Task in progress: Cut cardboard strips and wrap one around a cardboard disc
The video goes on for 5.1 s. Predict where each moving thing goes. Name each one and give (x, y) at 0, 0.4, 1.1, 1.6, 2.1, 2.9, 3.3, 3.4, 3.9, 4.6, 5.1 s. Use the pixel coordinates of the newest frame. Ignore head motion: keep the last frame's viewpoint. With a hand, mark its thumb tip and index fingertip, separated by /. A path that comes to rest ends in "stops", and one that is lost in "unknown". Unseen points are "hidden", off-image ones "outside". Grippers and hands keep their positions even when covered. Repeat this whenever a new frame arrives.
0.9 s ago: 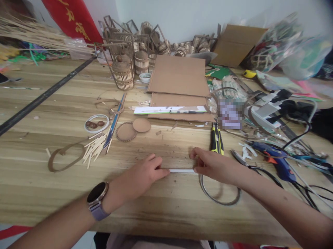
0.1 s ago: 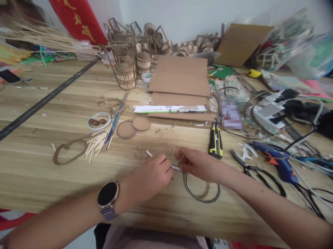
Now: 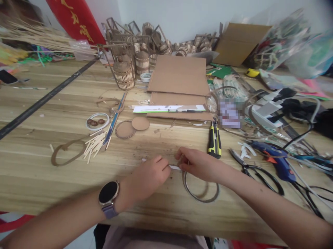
thin roll of double-sided tape: (201, 185) (202, 186) (217, 190) (227, 188) (231, 192) stops
narrow cardboard strip with white tape: (172, 167) (174, 167) (180, 168) (184, 169) (185, 169) (185, 169) (184, 169) (184, 169) (178, 167) (176, 167) (179, 167)
left hand: (161, 172)/(163, 177) (166, 168)/(167, 172) (165, 167)/(168, 171) (164, 166)/(168, 172) (164, 166)/(167, 172) (164, 166)/(167, 172) (164, 166)/(167, 172) (163, 167)/(168, 172) (145, 165)/(152, 168) stops
right hand: (183, 165)/(179, 161) (188, 163)/(185, 165) (196, 170)/(199, 168) (204, 171)/(207, 167) (208, 172)/(207, 167) (211, 171)/(208, 169) (211, 171)/(207, 170) (210, 171)/(207, 171) (207, 169)/(207, 170) (202, 167)/(208, 167) (208, 174)/(211, 170)

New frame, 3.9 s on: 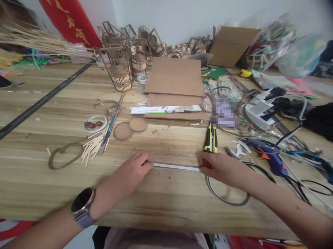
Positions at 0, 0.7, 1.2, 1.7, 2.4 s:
thin roll of double-sided tape: (227, 188) (227, 189) (228, 189) (235, 185) (235, 186)
right hand: (204, 168)/(205, 169) (199, 166)/(205, 166) (205, 172)/(208, 168) (213, 173)/(214, 169) (214, 170)/(211, 167)

